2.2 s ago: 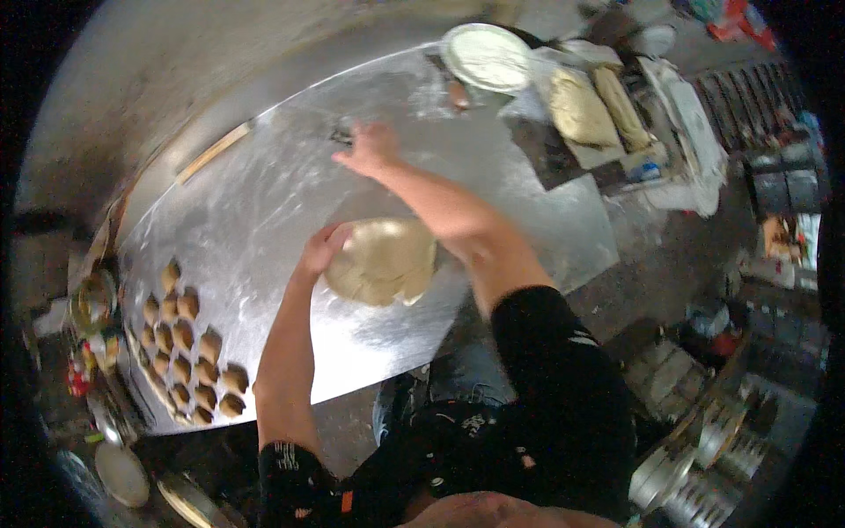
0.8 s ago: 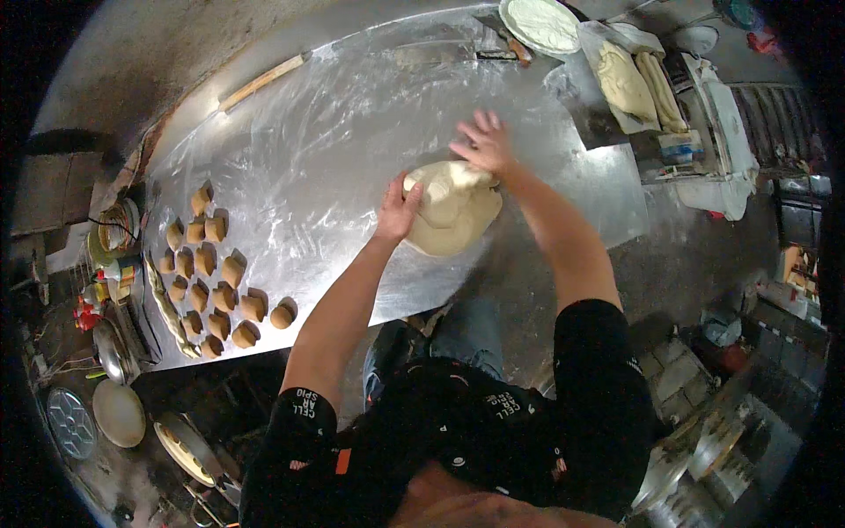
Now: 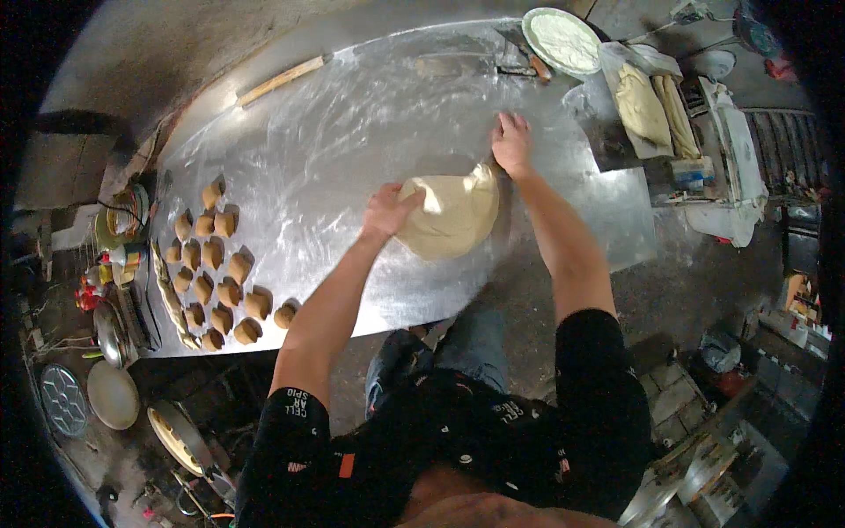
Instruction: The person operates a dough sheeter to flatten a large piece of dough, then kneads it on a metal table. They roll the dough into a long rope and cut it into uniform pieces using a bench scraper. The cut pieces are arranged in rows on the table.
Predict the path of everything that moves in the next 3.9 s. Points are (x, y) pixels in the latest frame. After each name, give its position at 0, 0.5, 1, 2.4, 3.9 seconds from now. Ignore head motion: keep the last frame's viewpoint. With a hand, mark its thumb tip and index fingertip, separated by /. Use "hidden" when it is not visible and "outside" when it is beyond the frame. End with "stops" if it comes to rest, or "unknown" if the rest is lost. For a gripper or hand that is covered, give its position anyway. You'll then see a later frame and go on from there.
large pale dough: (448, 214) (421, 271) (428, 233) (380, 245) (364, 240)
left hand: (410, 198)/(394, 194) (428, 267)/(423, 245) (405, 222)/(390, 217) (381, 221)/(370, 202) (353, 254)/(336, 231)
right hand: (456, 139)/(463, 125) (396, 283)/(399, 254) (409, 161)/(426, 138) (357, 242)/(353, 218) (341, 266)/(327, 241)

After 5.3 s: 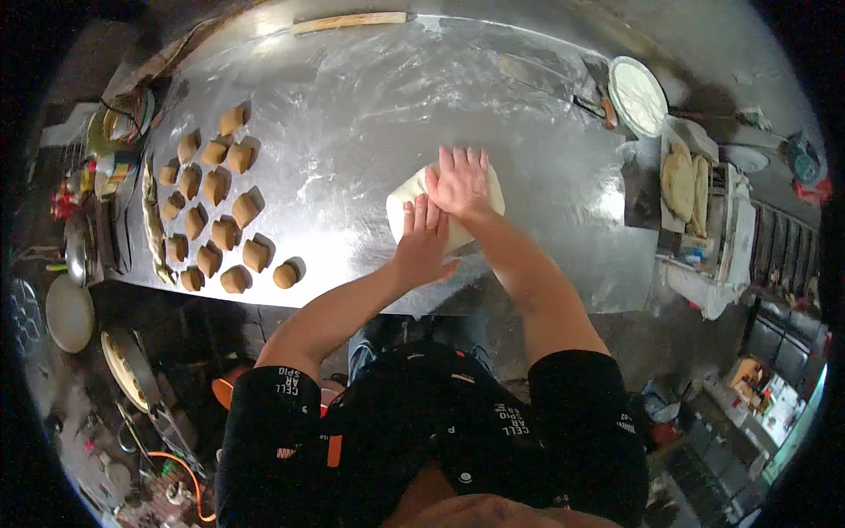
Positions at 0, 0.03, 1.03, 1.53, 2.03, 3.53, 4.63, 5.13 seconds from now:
large pale dough: (445, 206) (445, 204) (413, 237) (435, 188) (462, 227) (448, 212) (475, 233) (472, 210)
left hand: (456, 261)/(439, 208) (459, 255)/(440, 203) (421, 248)/(418, 226) (424, 200)/(424, 191) (489, 232)/(489, 206) (443, 263)/(433, 248) (511, 243)/(516, 210) (491, 190)/(492, 166)
right hand: (433, 169)/(442, 149) (431, 163)/(439, 145) (405, 241)/(402, 214) (431, 168)/(453, 156) (456, 213)/(461, 197) (431, 202)/(437, 164) (505, 216)/(508, 201) (464, 198)/(459, 175)

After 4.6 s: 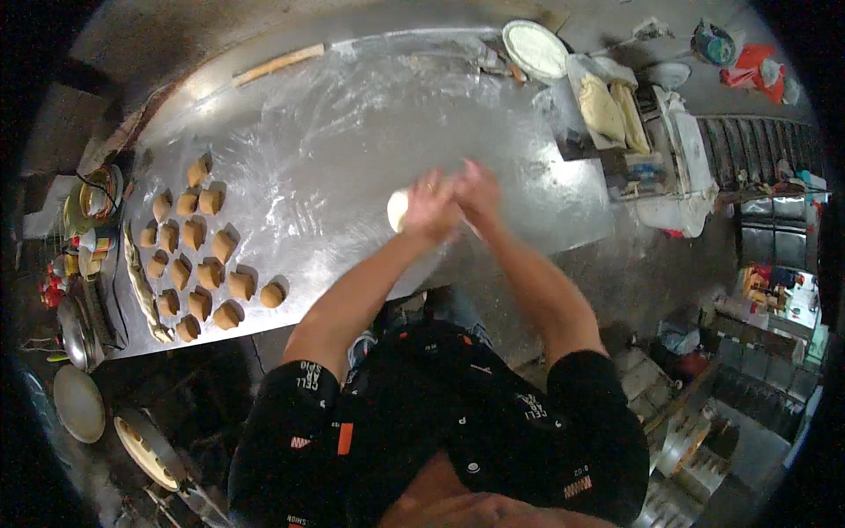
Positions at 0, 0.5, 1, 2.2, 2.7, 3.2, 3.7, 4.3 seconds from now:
large pale dough: (429, 211) (420, 195) (423, 194) (409, 214) (404, 200) (316, 245) (300, 255) (318, 239)
left hand: (461, 206)/(455, 175) (428, 166)/(424, 147) (433, 245)/(421, 200) (402, 226)/(402, 201) (369, 208)/(381, 206) (299, 230)/(293, 229) (281, 238)/(281, 242) (309, 213)/(297, 221)
right hand: (451, 191)/(450, 177) (410, 185)/(400, 168) (402, 164)/(413, 149) (374, 224)/(373, 196) (392, 167)/(408, 180) (512, 170)/(516, 167) (529, 93)/(529, 92) (372, 214)/(362, 206)

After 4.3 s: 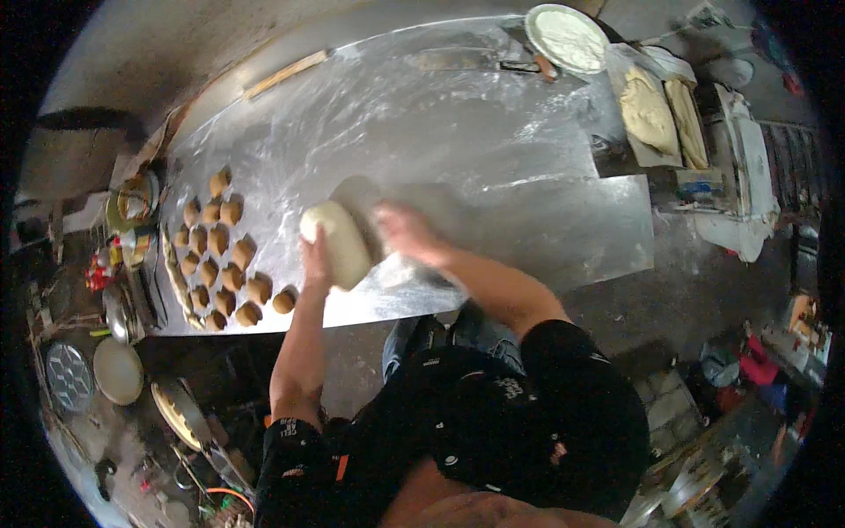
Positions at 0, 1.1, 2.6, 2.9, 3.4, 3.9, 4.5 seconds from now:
large pale dough: (335, 244) (433, 196) (426, 203) (426, 203) (429, 198) (459, 151) (425, 161)
pale dough half: hidden hidden (458, 172) (459, 174) (608, 204) (627, 211) (627, 211)
steel cleaver knife: (473, 61) (497, 93) (512, 133) (502, 111) (485, 78) (469, 48) (469, 48)
left hand: (319, 224)/(314, 227) (468, 213)/(458, 163) (390, 243)/(386, 235) (384, 236)/(389, 228) (426, 181)/(420, 190) (427, 177)/(427, 191) (387, 205)/(379, 202)
right hand: (385, 226)/(377, 216) (510, 125)/(509, 107) (540, 169)/(539, 157) (440, 157)/(455, 150) (606, 194)/(630, 185) (476, 124)/(475, 133) (403, 114)/(411, 106)

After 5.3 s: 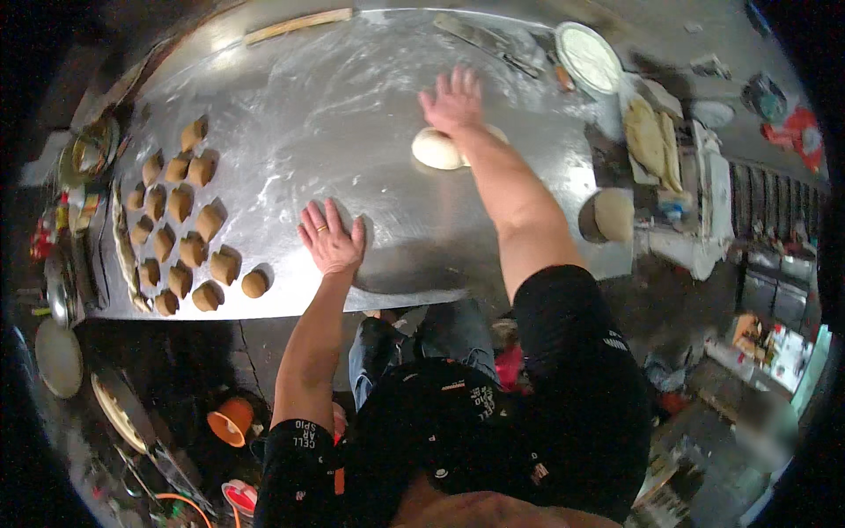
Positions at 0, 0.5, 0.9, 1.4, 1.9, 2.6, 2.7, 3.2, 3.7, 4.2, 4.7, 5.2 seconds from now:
large pale dough: (457, 147) (456, 177) (477, 231) (460, 187) (465, 153) (461, 189) (460, 231) (447, 188) (447, 167) (439, 167) (435, 182) (429, 197)
left hand: (358, 220)/(326, 199) (353, 224)/(323, 204) (352, 223)/(321, 204) (348, 225)/(318, 206) (350, 221)/(325, 202) (468, 186)/(461, 157) (462, 253)/(448, 220) (427, 168)/(419, 149) (444, 130)/(422, 107) (411, 131)/(386, 110) (411, 145)/(382, 123) (387, 187)/(363, 164)
right hand: (422, 99)/(441, 76) (418, 147)/(436, 120) (450, 254)/(462, 218) (432, 196)/(434, 169) (430, 129)/(443, 110) (452, 184)/(462, 165) (461, 255)/(462, 227) (462, 178)/(481, 153) (464, 127)/(485, 106) (472, 118)/(489, 100) (437, 138)/(451, 119) (450, 161)/(466, 135)

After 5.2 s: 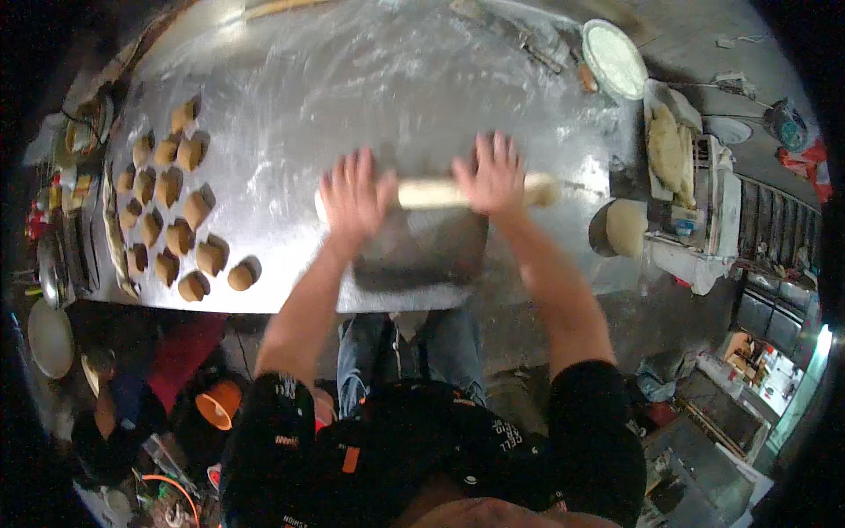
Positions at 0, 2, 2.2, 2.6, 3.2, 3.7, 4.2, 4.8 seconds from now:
large pale dough: (436, 194) (419, 211) (412, 160) (413, 168) (406, 221) (417, 230) (420, 195) (439, 158)
left hand: (391, 180)/(367, 152) (356, 207)/(330, 179) (321, 142)/(301, 123) (319, 142)/(296, 127) (336, 219)/(311, 192) (329, 241)/(313, 206) (462, 190)/(451, 158) (404, 132)/(378, 102)
right hand: (463, 158)/(483, 132) (504, 190)/(528, 161) (505, 127)/(523, 108) (514, 124)/(536, 108) (429, 220)/(440, 193) (459, 226)/(473, 199) (470, 186)/(479, 165) (507, 126)/(527, 106)

